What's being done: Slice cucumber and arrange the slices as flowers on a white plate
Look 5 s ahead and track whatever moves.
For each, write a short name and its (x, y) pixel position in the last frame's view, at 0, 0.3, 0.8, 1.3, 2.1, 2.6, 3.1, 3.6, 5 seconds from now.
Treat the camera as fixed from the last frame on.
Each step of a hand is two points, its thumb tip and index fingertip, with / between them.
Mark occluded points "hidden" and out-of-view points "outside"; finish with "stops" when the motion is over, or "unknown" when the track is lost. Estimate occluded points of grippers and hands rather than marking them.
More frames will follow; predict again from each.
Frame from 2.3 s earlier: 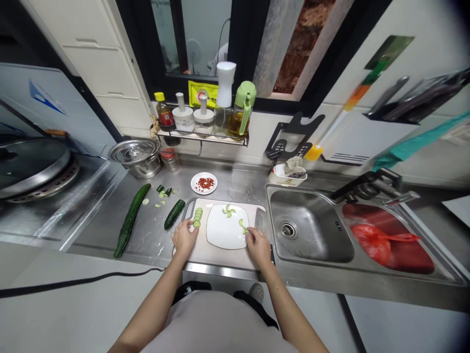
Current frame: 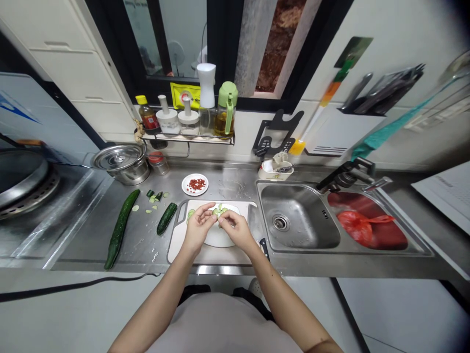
thin cucumber slice: (217, 212) (218, 212) (228, 218) (233, 220) (234, 221) (235, 222) stops
left hand: (218, 215)/(214, 204) (219, 216)/(216, 206) (230, 220)/(223, 216) (234, 224)/(230, 220) stops
right hand: (218, 218)/(220, 223) (219, 219)/(222, 223) (232, 217)/(232, 219) (236, 220)/(238, 221) (238, 221)/(238, 220) (238, 222)/(239, 221) (239, 222)/(239, 220) (239, 224)/(239, 219) (238, 226)/(241, 220)

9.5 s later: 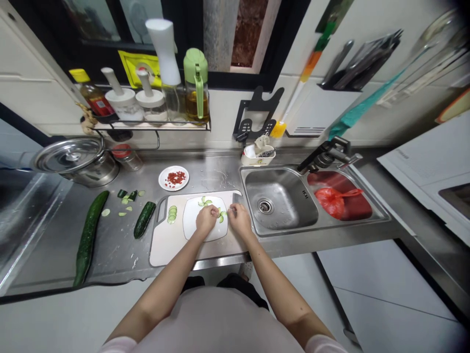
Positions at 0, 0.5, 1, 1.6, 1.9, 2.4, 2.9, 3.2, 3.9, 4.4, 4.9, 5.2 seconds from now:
thin cucumber slice: hidden (171, 219) (171, 217) (179, 219) (192, 220) (195, 218) (195, 217) (196, 214) (198, 213) (200, 219) (202, 228) (203, 231)
left hand: (216, 213)/(218, 213) (191, 220)/(191, 218) (170, 220)/(165, 218) (179, 216)/(176, 215) (191, 220)/(189, 215) (189, 213)/(189, 221) (194, 215)/(193, 219) (196, 215)/(194, 217) (198, 215)/(194, 210) (200, 214)/(198, 206) (202, 226)/(200, 222) (201, 231)/(201, 227)
right hand: (230, 209)/(229, 207) (234, 210)/(232, 208) (234, 215)/(234, 212) (218, 215)/(217, 213) (196, 219)/(195, 218) (200, 216)/(200, 217) (200, 219)/(196, 218) (200, 221)/(197, 221) (201, 219)/(202, 224) (203, 218)/(204, 224) (205, 228)/(207, 233) (208, 232)/(209, 237)

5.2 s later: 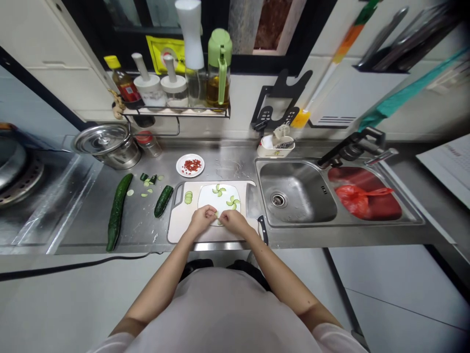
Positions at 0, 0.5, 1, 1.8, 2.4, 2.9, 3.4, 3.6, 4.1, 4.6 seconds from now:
thin cucumber slice: hidden hidden hidden hidden hidden hidden (187, 200) (187, 200) (187, 199) (210, 198)
left hand: (216, 216)/(216, 213) (213, 216)/(217, 211) (214, 215)/(217, 213) (213, 216)/(215, 216) (213, 216)/(215, 216) (213, 216)/(214, 216) (191, 206)/(189, 203) (187, 202)/(182, 199) (188, 202)/(186, 200) (208, 199)/(204, 196)
right hand: (222, 218)/(222, 222) (221, 217)/(221, 219) (220, 219)/(219, 219) (219, 220)/(218, 221) (219, 219)/(218, 220) (220, 219)/(218, 220) (225, 213)/(222, 212) (227, 212)/(223, 210) (229, 213)/(225, 212) (217, 198)/(215, 192)

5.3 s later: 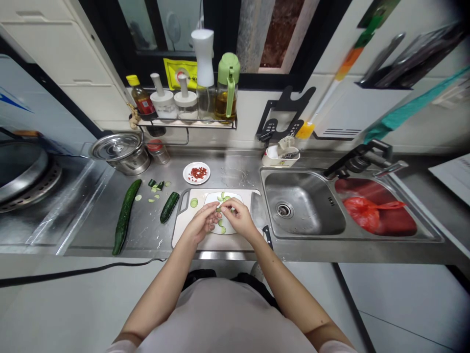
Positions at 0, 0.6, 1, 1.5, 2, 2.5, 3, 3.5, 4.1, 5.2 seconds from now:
thin cucumber slice: (219, 208) (219, 205) (219, 208) (220, 220) (221, 223) stops
left hand: (218, 205)/(219, 204) (221, 208)/(219, 199) (220, 209)/(215, 204) (218, 220)/(219, 217) (217, 224)/(219, 225) (217, 224)/(217, 226) (218, 222)/(217, 223) (220, 223)/(217, 224) (220, 223)/(217, 224) (196, 210)/(195, 210)
right hand: (223, 207)/(221, 210) (223, 210)/(223, 212) (223, 210)/(223, 212) (225, 216)/(223, 217) (226, 222)/(223, 224) (226, 221)/(224, 224) (227, 221)/(227, 221) (228, 223)/(230, 222) (226, 222)/(228, 223) (234, 218)/(233, 222)

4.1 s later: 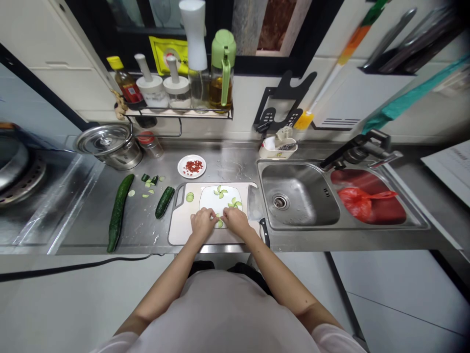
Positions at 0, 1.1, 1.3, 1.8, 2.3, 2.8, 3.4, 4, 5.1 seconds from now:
thin cucumber slice: (190, 197) (190, 197) (190, 197) (190, 196) (203, 198) (213, 198) (212, 196) (206, 200) (207, 201)
left hand: (217, 217)/(214, 218) (192, 205)/(191, 204) (189, 199)/(185, 198) (190, 199)/(188, 196) (203, 197)/(201, 194) (210, 192)/(208, 192) (213, 197)/(207, 187) (208, 200)/(207, 193) (203, 201)/(206, 194)
right hand: (223, 216)/(225, 217) (231, 212)/(230, 216) (232, 213)/(231, 217) (231, 213)/(231, 216) (222, 202)/(221, 202) (217, 198)/(215, 198) (214, 203)/(213, 204) stops

